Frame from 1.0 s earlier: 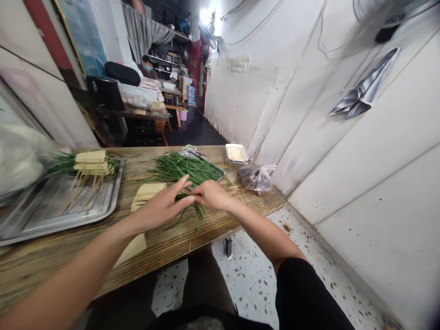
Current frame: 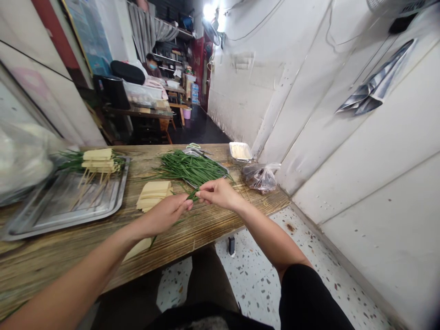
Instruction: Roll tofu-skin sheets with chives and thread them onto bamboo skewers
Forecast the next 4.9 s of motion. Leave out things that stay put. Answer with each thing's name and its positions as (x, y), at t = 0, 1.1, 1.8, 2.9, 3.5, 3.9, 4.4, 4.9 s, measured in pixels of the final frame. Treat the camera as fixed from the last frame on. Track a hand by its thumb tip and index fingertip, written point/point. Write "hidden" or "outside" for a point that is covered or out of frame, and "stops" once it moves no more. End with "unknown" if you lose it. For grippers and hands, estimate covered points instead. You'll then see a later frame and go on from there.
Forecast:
small bunch of chives: (191, 197) (178, 189) (152, 200) (132, 238) (137, 244) stops
tofu-skin sheet: (139, 247) (139, 247) (139, 247) (139, 247) (134, 238) stops
left hand: (195, 202)/(186, 212) (179, 190)/(178, 199) unknown
right hand: (192, 194)/(194, 196) (184, 200)/(184, 206) (153, 216)/(152, 207) (141, 240)/(137, 242) (146, 244)/(144, 244) (144, 252)/(146, 247) (145, 245)/(149, 243) (142, 246)/(148, 247)

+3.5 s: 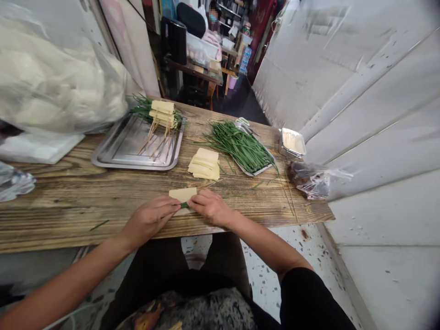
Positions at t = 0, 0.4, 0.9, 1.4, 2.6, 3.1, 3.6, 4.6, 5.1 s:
tofu-skin sheet: (183, 199) (182, 198) (183, 197) (181, 197) (179, 196) (178, 194) stops
left hand: (175, 211)/(182, 209) (166, 212)/(180, 209) (170, 216)/(180, 210) (163, 210)/(177, 209) (172, 208)/(177, 206) (173, 204)/(177, 207) (166, 209)/(174, 204) (176, 204)/(175, 206) (177, 199)/(174, 205)
right hand: (190, 207)/(187, 205) (188, 214)/(189, 209) (189, 207)/(190, 206) (186, 208)/(191, 210) (188, 198)/(188, 201) (181, 205)/(184, 207) (182, 205)/(188, 208) (181, 200)/(188, 204) (177, 204)/(180, 204)

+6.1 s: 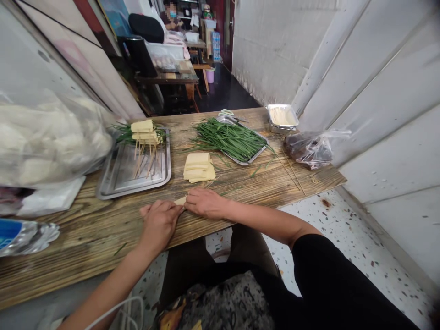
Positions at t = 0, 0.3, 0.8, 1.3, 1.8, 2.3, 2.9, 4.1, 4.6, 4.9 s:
tofu-skin sheet: (181, 202) (178, 202) (181, 201) (180, 201) (180, 199) (183, 199) (188, 196) (185, 196) (194, 194) (192, 194)
left hand: (182, 207)/(183, 212) (180, 212)/(183, 208) (179, 208)/(183, 209) (180, 207)/(183, 207) (178, 208)/(184, 204) (177, 204)/(182, 201) (180, 202)/(184, 200) (182, 198)/(186, 197) (181, 201)/(189, 198) unknown
right hand: (184, 210)/(188, 208) (184, 207)/(191, 207) (184, 206)/(190, 205) (183, 206)/(189, 206) (182, 203)/(191, 204) (183, 202)/(188, 202) (199, 185)/(193, 182) (189, 197)/(191, 197) (194, 198)/(190, 191) (270, 178)/(268, 176)

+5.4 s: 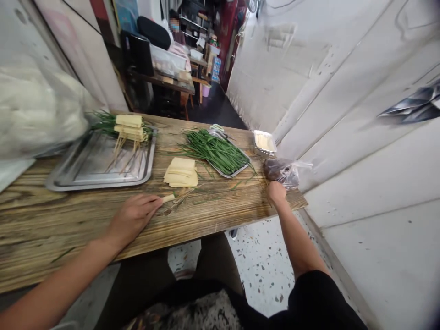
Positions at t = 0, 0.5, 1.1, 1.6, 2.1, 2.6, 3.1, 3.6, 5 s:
tofu-skin sheet: (168, 198) (169, 198) (168, 198) (168, 198) (169, 197) (168, 197) (168, 197) (168, 196) (215, 190)
bamboo skewer: hidden (265, 180) (184, 212) (184, 211) (184, 211) (183, 211) (184, 211) (181, 212) (227, 201)
left hand: (160, 205)/(167, 203) (163, 204)/(168, 203) (160, 204)/(166, 202) (159, 203)/(167, 202) (159, 203)/(167, 202) (159, 203)/(168, 202) (159, 204)/(168, 202) (159, 204)/(167, 203) (152, 205)/(160, 189)
right hand: (271, 190)/(271, 189) (266, 196)/(262, 191) (203, 235)/(192, 216) (198, 230)/(190, 215) (198, 231)/(189, 215) (195, 229)/(187, 215) (194, 219)/(190, 223) (187, 217)/(188, 220) (218, 178)/(216, 178)

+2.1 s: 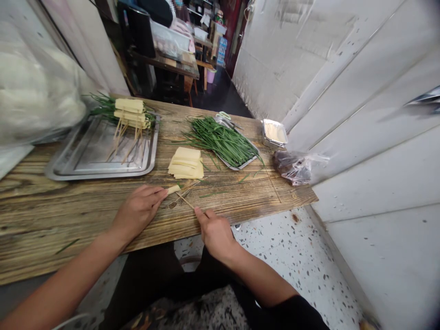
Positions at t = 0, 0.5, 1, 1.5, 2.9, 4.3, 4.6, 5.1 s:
tofu-skin sheet: (173, 190) (173, 190) (173, 189) (172, 188) (222, 183) (226, 182) stops
bamboo skewer: (189, 204) (188, 203) (189, 203) (186, 204) (235, 194) (244, 198) stops
left hand: (163, 195)/(172, 194) (163, 195)/(172, 194) (163, 196)/(173, 194) (163, 197)/(172, 195) (156, 197)/(164, 180) (168, 214)/(175, 202) (160, 211)/(166, 209) (157, 212)/(167, 206)
right hand: (204, 225)/(195, 208) (200, 222)/(192, 207) (200, 212)/(195, 215) (193, 209)/(193, 212) (224, 170)/(222, 170) (202, 191)/(202, 192) (235, 156)/(235, 156) (232, 153)/(232, 153)

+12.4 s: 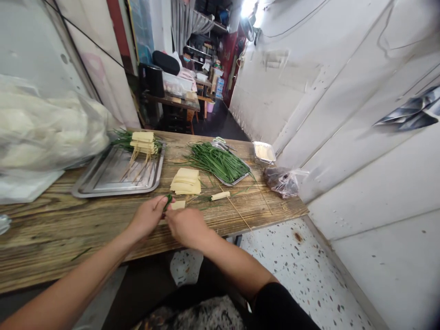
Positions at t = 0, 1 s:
small bunch of chives: (168, 200) (167, 210)
left hand: (175, 198)/(170, 208) (171, 208)/(169, 211)

